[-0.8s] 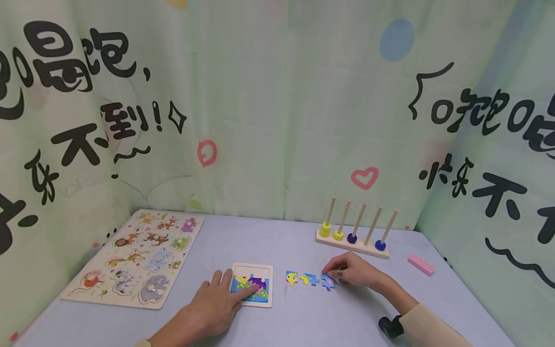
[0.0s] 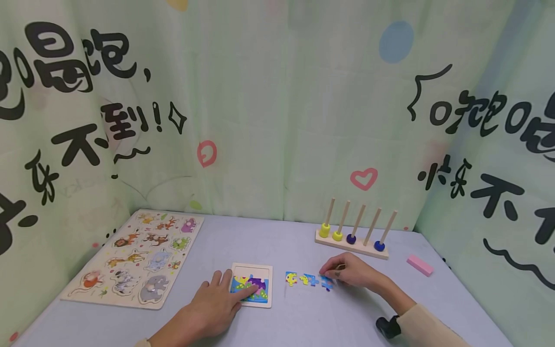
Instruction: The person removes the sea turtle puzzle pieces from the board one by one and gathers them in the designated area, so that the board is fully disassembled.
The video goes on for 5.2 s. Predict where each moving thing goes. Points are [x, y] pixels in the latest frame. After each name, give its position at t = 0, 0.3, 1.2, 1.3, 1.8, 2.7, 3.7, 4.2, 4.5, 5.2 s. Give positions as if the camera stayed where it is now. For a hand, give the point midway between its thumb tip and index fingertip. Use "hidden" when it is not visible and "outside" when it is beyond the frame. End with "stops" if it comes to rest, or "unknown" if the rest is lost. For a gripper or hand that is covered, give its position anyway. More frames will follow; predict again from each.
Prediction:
left hand: [258, 293] [258, 294] [256, 296] [256, 297] [251, 295] [251, 298] [250, 297] [257, 316] [265, 320] [266, 322]
right hand: [330, 272] [321, 270] [276, 268] [268, 269] [253, 273] [247, 275] stops

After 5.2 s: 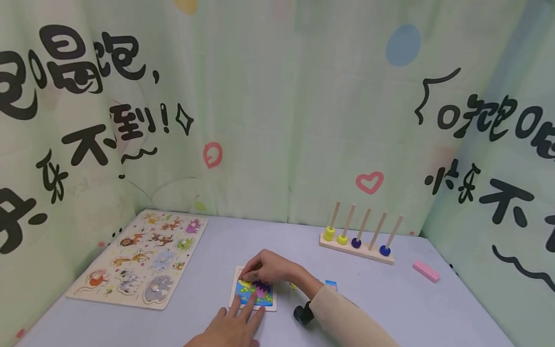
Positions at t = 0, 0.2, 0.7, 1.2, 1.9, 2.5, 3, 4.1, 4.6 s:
yellow and blue edge puzzle piece: [245, 286] [245, 286] [245, 286] [244, 285] [249, 278] [279, 278] [295, 289] [296, 298] [296, 299]
left hand: [269, 325] [269, 324] [269, 324] [270, 325] [270, 324] [268, 323] [265, 305] [245, 283] [246, 284]
right hand: [252, 276] [251, 277] [251, 276] [252, 276] [257, 270] [287, 268] [301, 278] [303, 287] [302, 289]

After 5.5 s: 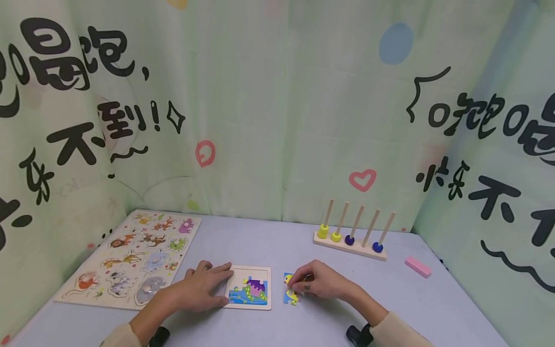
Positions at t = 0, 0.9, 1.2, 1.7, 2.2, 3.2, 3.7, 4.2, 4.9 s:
right hand: [299, 286] [303, 294] [302, 293] [297, 286] [273, 278] [255, 278] stops

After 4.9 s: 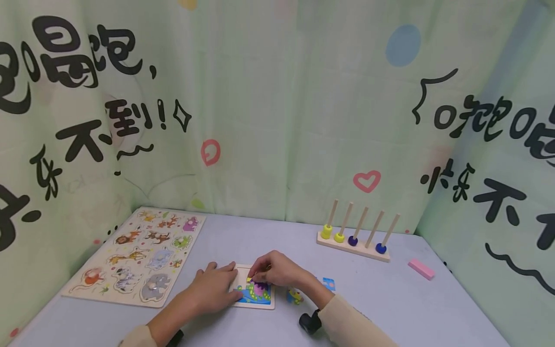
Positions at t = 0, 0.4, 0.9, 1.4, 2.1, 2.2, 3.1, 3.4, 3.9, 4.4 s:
purple and yellow puzzle piece: [255, 286] [254, 287] [255, 286] [255, 286] [255, 285] [255, 285] [256, 284] [255, 283] [257, 284] [269, 282]
right hand: [260, 276] [260, 276] [260, 275] [260, 275] [260, 275] [260, 275] [261, 273] [261, 272] [263, 271] [277, 271]

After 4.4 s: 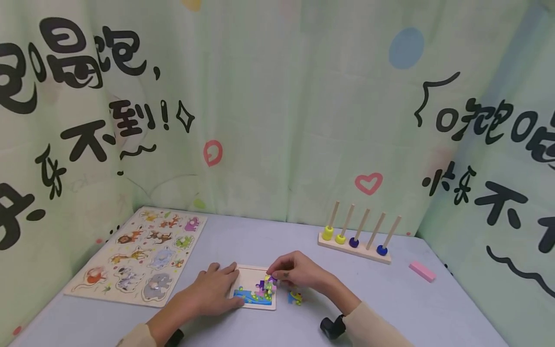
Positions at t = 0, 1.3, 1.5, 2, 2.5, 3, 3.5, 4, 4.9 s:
purple and yellow puzzle piece: [271, 282] [314, 299] stops
right hand: [278, 272] [320, 287] [320, 288] [318, 290] [318, 293] [318, 294] [317, 293] [316, 294] [295, 280]

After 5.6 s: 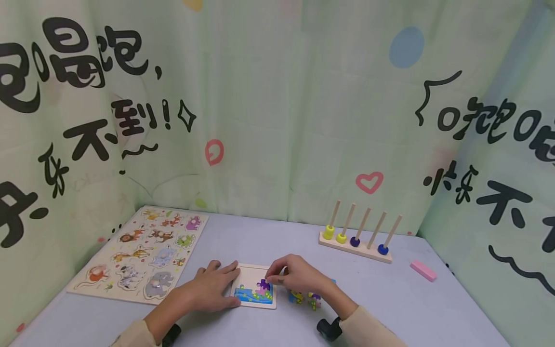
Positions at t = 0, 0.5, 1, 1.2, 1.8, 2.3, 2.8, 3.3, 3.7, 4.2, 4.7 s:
purple and blue edge puzzle piece: [265, 285] [265, 286] [265, 286] [265, 287] [265, 283] [265, 283] [265, 284] [265, 285] [264, 284] [274, 284] [300, 292]
right hand: [274, 278] [271, 279] [270, 278] [270, 278] [272, 277] [272, 277] [273, 276] [272, 276] [272, 275] [282, 274] [307, 280]

